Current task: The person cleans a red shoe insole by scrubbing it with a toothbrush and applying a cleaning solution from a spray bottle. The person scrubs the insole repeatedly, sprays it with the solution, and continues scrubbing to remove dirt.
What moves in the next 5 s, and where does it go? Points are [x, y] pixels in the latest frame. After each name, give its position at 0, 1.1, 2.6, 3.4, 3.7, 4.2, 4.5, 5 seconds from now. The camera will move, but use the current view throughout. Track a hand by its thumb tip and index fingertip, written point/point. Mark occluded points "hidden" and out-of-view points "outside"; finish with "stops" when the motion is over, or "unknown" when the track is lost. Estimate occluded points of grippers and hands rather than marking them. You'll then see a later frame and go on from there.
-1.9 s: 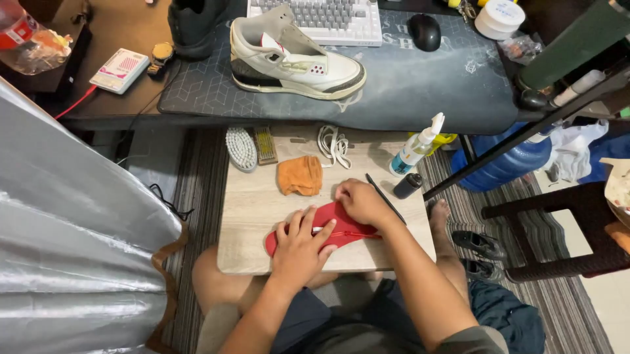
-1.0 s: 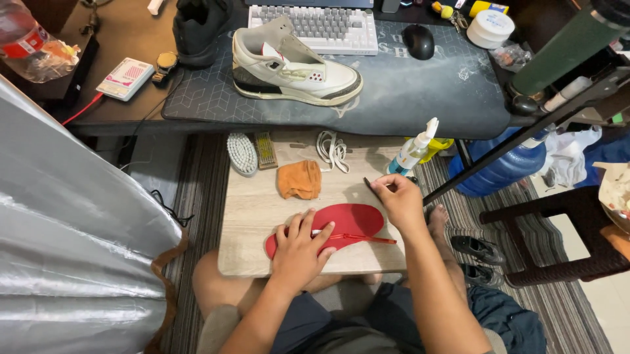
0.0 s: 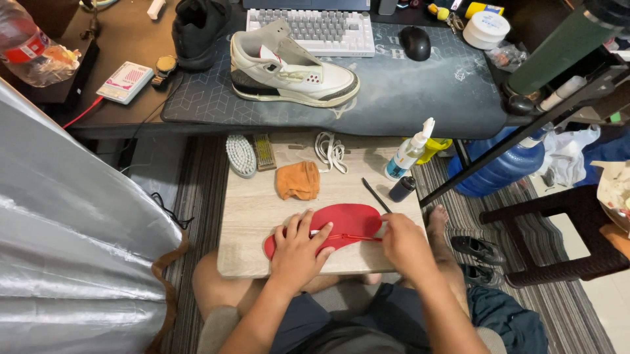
red toothbrush: [352, 237] [367, 236] [339, 251] [367, 220] [339, 249] [345, 246] [361, 228] [350, 240]
left hand: [332, 250]/[331, 226] [332, 244]/[309, 214] [331, 249]/[309, 215] [332, 253]/[312, 215] [333, 249]/[306, 211] [333, 250]/[307, 211] stops
right hand: [389, 232]/[379, 219] [374, 243]/[371, 237] [347, 265]/[340, 248] [368, 229]/[366, 222] [346, 263]/[340, 244] [348, 260]/[343, 242] [365, 237]/[362, 233] [355, 246]/[351, 245]

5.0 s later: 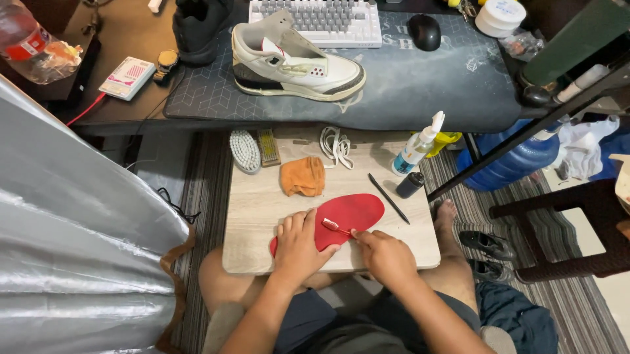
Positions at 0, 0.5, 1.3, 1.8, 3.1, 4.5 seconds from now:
red shoe insole: [328, 223] [328, 224] [329, 223] [330, 223] [329, 239] [328, 237]
red toothbrush: [356, 236] [369, 227] [360, 239] [361, 238] [371, 248] [369, 238]
left hand: [337, 250]/[314, 210] [338, 249]/[315, 210] [338, 249]/[315, 209] [339, 251]/[316, 210] [338, 261]/[322, 222] [341, 264]/[324, 218]
right hand: [361, 242]/[357, 241] [373, 233]/[368, 228] [364, 245]/[359, 240] [369, 245]/[362, 239] [377, 252]/[375, 249] [376, 239]/[374, 240]

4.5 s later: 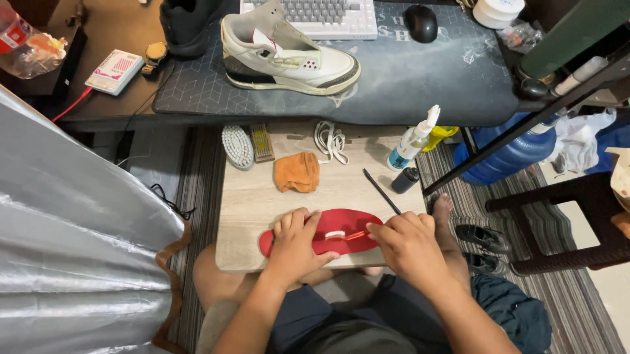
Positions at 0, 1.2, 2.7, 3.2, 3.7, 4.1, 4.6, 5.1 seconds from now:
red toothbrush: [363, 233] [361, 232] [370, 221] [370, 221] [369, 218] [366, 229] [340, 240] [343, 239]
left hand: [336, 260]/[319, 214] [328, 259]/[320, 214] [331, 259]/[321, 215] [331, 258]/[321, 214] [331, 258]/[320, 214] [335, 239]/[306, 207] [329, 256]/[302, 211] [329, 256]/[304, 213]
right hand: [371, 235]/[369, 235] [367, 233]/[367, 230] [374, 224]/[376, 222] [371, 223]/[373, 221] [370, 220]/[372, 217] [373, 239]/[371, 228] [347, 252]/[347, 245] [349, 250]/[350, 244]

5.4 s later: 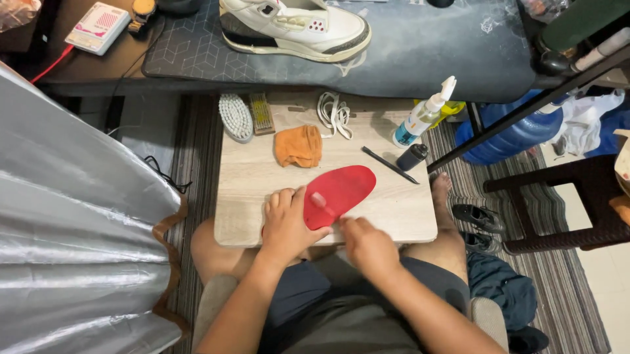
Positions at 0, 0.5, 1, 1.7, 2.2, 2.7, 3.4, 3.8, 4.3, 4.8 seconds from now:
red toothbrush: [342, 219] [355, 223] [399, 205] stops
spray bottle with blue label: [421, 117] [421, 117] [421, 117] [421, 117] [421, 113] [409, 120] [404, 123] [404, 123] [404, 123] [413, 123]
small dark blue bottle: [411, 157] [411, 157] [411, 157] [411, 157] [411, 157] [411, 157] [409, 160] [501, 106] [519, 31] [519, 40]
left hand: [330, 233]/[305, 188] [330, 230]/[305, 183] [319, 230]/[300, 181] [306, 234]/[284, 200] [287, 209]/[284, 200] [289, 209]/[286, 200] [289, 209]/[285, 199] [291, 213]/[287, 203] [288, 212]/[285, 206] [289, 207]/[291, 200]
right hand: [344, 231]/[344, 226] [366, 239]/[363, 226] [406, 219]/[405, 207] [413, 130]/[463, 102] [421, 119]/[441, 96] [405, 125]/[421, 106] [394, 165]/[427, 148] [480, 119]/[510, 105] [507, 43]/[522, 26] [411, 115]/[437, 84]

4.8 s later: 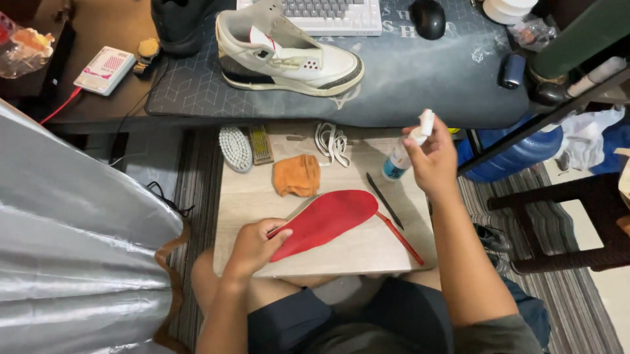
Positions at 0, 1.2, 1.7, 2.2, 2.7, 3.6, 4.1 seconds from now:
spray bottle with blue label: [408, 148] [352, 275] [349, 272] [350, 272] [361, 276] [411, 176] [413, 151]
left hand: [289, 236]/[290, 228] [287, 230]/[294, 223] [288, 230]/[295, 223] [287, 230]/[295, 222] [287, 230]/[293, 222] [285, 228]/[290, 217] [281, 228]/[286, 215]
right hand: [405, 142]/[428, 111] [325, 248]/[333, 240] [317, 247]/[328, 236] [319, 250]/[331, 235] [332, 249]/[344, 241] [413, 146]/[428, 131] [413, 123]/[431, 109]

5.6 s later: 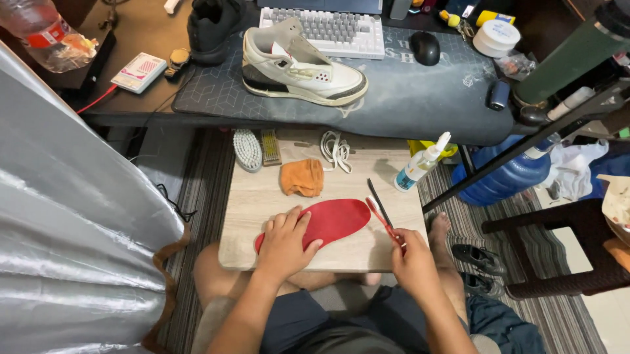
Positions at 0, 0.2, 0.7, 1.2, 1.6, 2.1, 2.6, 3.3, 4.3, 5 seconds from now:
red toothbrush: [390, 230] [361, 242] [344, 259] [345, 264] [334, 239] [337, 247] [346, 259] [349, 256] [331, 237] [329, 240]
left hand: [319, 240]/[306, 212] [319, 242]/[304, 212] [322, 250]/[305, 213] [324, 255]/[305, 214] [322, 256]/[306, 216] [325, 244]/[302, 212] [329, 253]/[303, 212] stops
right hand: [397, 247]/[393, 233] [373, 266]/[363, 240] [354, 281]/[350, 258] [358, 282]/[358, 277] [337, 253]/[346, 255] [344, 265]/[346, 260] [354, 277]/[363, 281] [354, 270]/[363, 276] [334, 249]/[345, 255] [331, 261]/[337, 257]

